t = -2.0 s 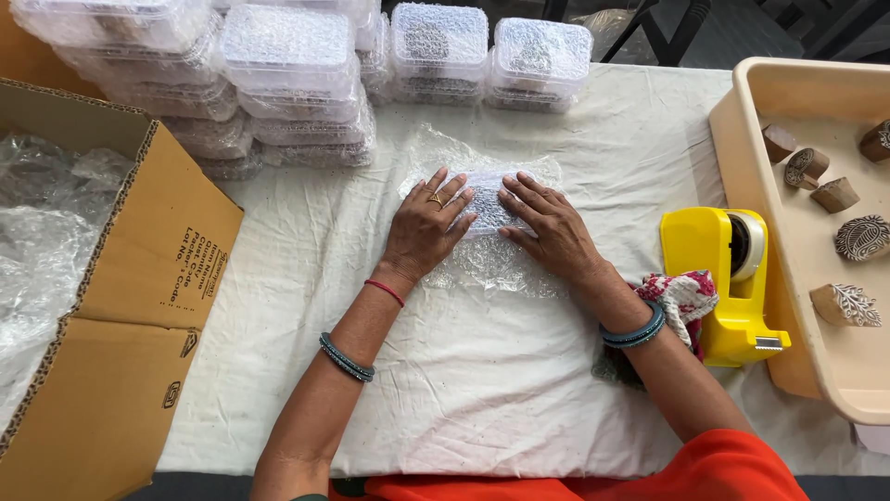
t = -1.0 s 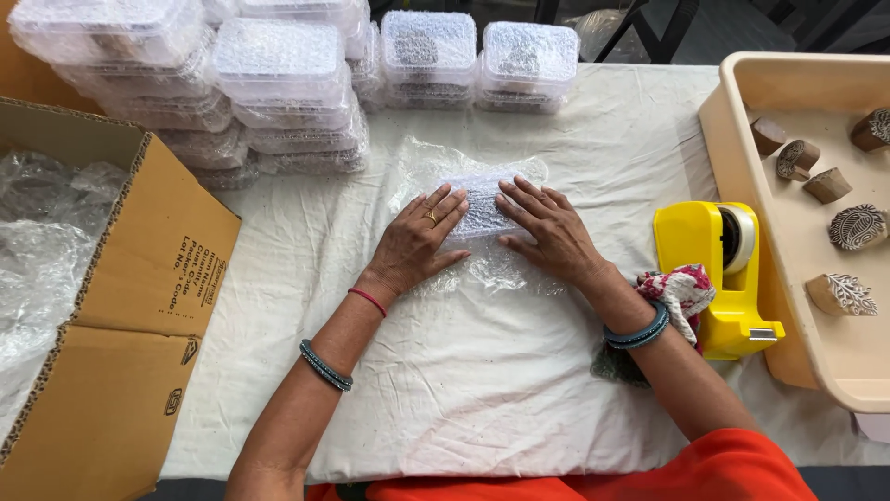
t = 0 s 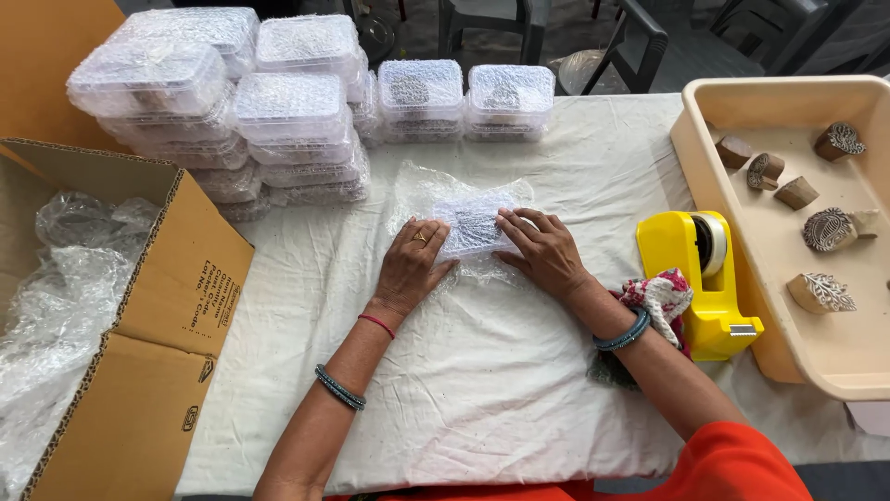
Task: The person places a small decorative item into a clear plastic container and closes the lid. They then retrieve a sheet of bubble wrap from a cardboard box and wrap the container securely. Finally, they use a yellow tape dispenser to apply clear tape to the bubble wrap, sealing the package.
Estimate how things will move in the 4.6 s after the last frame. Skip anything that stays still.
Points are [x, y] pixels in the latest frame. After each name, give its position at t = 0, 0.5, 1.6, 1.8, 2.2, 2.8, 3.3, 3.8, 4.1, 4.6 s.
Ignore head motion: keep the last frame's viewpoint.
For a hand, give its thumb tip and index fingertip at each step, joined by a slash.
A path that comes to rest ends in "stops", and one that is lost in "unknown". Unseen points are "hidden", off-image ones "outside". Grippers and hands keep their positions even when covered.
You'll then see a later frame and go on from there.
clear plastic container with a wooden block inside: [471, 228] [475, 229] [478, 229] [478, 246] [476, 244] [476, 244] [474, 247] [474, 250] [477, 250] [485, 254]
bubble wrap sheet: [469, 225] [471, 224] [479, 237] [479, 258] [470, 248] [466, 247] [463, 249] [464, 250] [468, 250] [471, 252]
left hand: [455, 264]/[447, 225] [468, 275]/[446, 221] [452, 218]/[431, 201] [434, 209]/[424, 252] [366, 221]/[380, 226] [446, 269]/[438, 266] [430, 257]/[427, 263] [446, 258]/[472, 220] [452, 260]/[467, 229] [457, 262]/[471, 235]
right hand: [495, 254]/[497, 217] [492, 258]/[496, 219] [510, 225]/[513, 206] [523, 204]/[531, 214] [568, 211]/[560, 223] [517, 281]/[516, 265] [508, 248]/[515, 225] [484, 243]/[480, 231] [492, 247]/[493, 244] [522, 255]/[524, 250]

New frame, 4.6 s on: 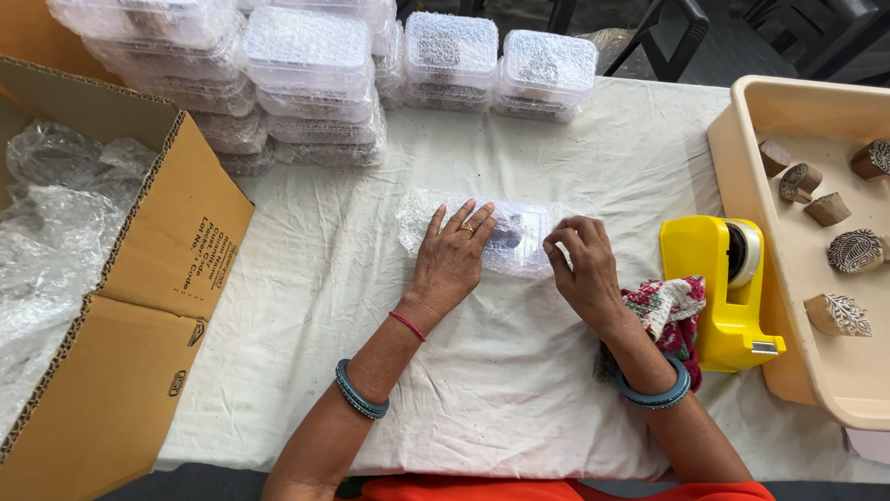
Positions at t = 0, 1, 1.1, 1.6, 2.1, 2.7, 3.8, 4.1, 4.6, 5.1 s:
left hand: [473, 244]/[492, 217] [477, 243]/[505, 212] [476, 243]/[504, 214] [476, 236]/[493, 210] [486, 247]/[485, 225] [485, 237]/[485, 214] [479, 228]/[494, 216] stops
right hand: [546, 245]/[549, 240] [503, 274]/[508, 257] [505, 275]/[509, 267] [494, 279]/[500, 279] [509, 264]/[519, 241] [527, 244]/[535, 242] [510, 267]/[513, 265] [504, 274]/[505, 272] [492, 290]/[485, 268] [521, 272]/[530, 241]

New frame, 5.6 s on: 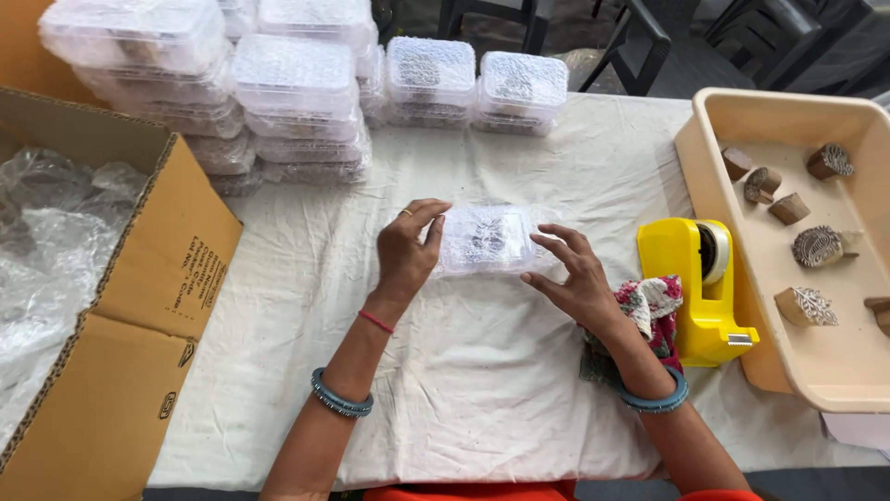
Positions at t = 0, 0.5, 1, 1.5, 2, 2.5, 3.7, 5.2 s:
left hand: [443, 218]/[449, 204] [463, 268]/[462, 244] [460, 267]/[455, 231] [482, 268]/[478, 233] [532, 271]/[528, 222] [534, 270]/[531, 227] [523, 253]/[534, 213] [526, 257]/[532, 234]
right hand: [526, 277]/[534, 234] [531, 243]/[526, 231] [497, 260]/[497, 228] [566, 226]/[565, 204] [543, 268]/[551, 231] [555, 263]/[557, 244] [532, 228]/[534, 219] [538, 216]/[538, 213]

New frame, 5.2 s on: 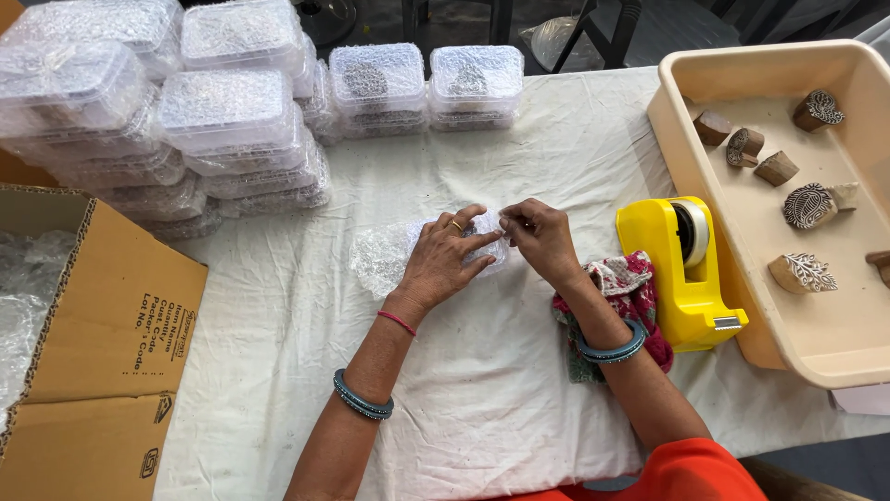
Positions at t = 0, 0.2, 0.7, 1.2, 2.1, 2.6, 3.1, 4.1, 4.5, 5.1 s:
left hand: [495, 264]/[499, 240] [493, 266]/[483, 235] [490, 259]/[488, 228] [495, 261]/[480, 231] [496, 262]/[479, 207] [486, 260]/[484, 229] [492, 263]/[480, 236] [486, 259]/[481, 241] [486, 261]/[478, 229] [410, 307]/[400, 275]
right hand: [503, 220]/[503, 216] [511, 224]/[502, 210] [508, 262]/[491, 232] [502, 235]/[490, 212] [486, 219]/[492, 223] [506, 270]/[489, 247] [493, 237]/[483, 216] [497, 236]/[490, 210] [489, 247]/[476, 222] [491, 242]/[480, 216]

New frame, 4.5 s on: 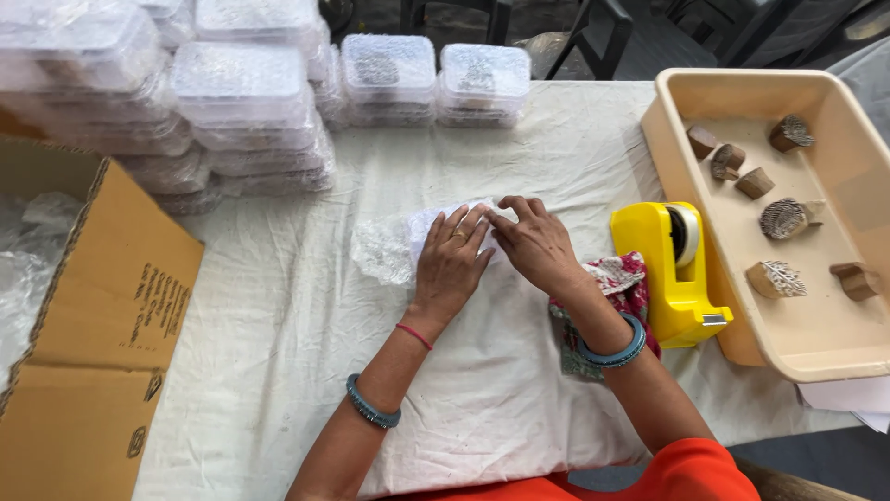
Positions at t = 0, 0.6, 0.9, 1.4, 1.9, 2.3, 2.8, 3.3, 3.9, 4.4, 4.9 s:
left hand: [492, 251]/[487, 219] [418, 290]/[410, 259] [414, 263]/[406, 259] [420, 234]/[408, 220] [423, 228]/[411, 210] [383, 277]/[370, 257] [405, 272]/[403, 234] [397, 254]/[388, 227] [465, 254]/[476, 208] [475, 252]/[485, 214] [476, 250]/[481, 226]
right hand: [494, 238]/[483, 214] [496, 234]/[487, 208] [493, 233]/[487, 210] [493, 234]/[484, 210] [494, 241]/[429, 243] [492, 247]/[430, 239] [487, 248]/[430, 238] [481, 247]/[426, 236] [486, 238]/[494, 181] [488, 238]/[488, 225] [495, 221]/[489, 204]

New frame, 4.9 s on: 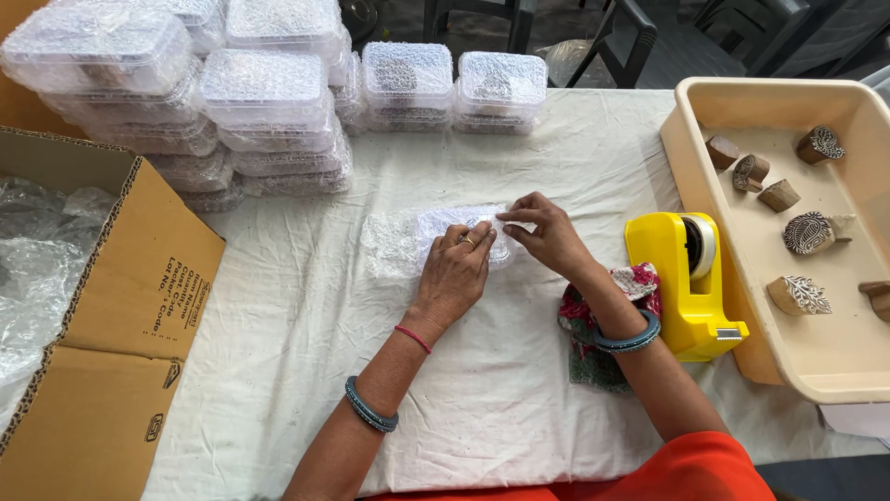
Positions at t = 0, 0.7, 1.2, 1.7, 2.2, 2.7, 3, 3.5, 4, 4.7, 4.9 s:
bubble wrap sheet: [442, 241] [440, 240] [446, 241] [450, 240] [456, 241] [455, 244] [450, 247] [461, 244] [460, 243] [442, 244] [444, 244]
left hand: [486, 257]/[492, 233] [484, 254]/[491, 240] [485, 258]/[479, 210] [487, 256]/[491, 234] [463, 279]/[463, 256] [395, 277]/[395, 274] [397, 248]/[379, 213] [434, 217]/[434, 205] [481, 284]/[473, 211] [516, 273]/[516, 197] [522, 269]/[521, 196]
right hand: [506, 228]/[501, 212] [531, 231]/[532, 217] [488, 251]/[510, 201] [542, 206]/[545, 200] [560, 230]/[565, 203] [531, 256]/[530, 254] [514, 245]/[518, 227] [534, 246]/[531, 226] [513, 250]/[526, 213] [527, 238]/[527, 212] [527, 237]/[523, 212]

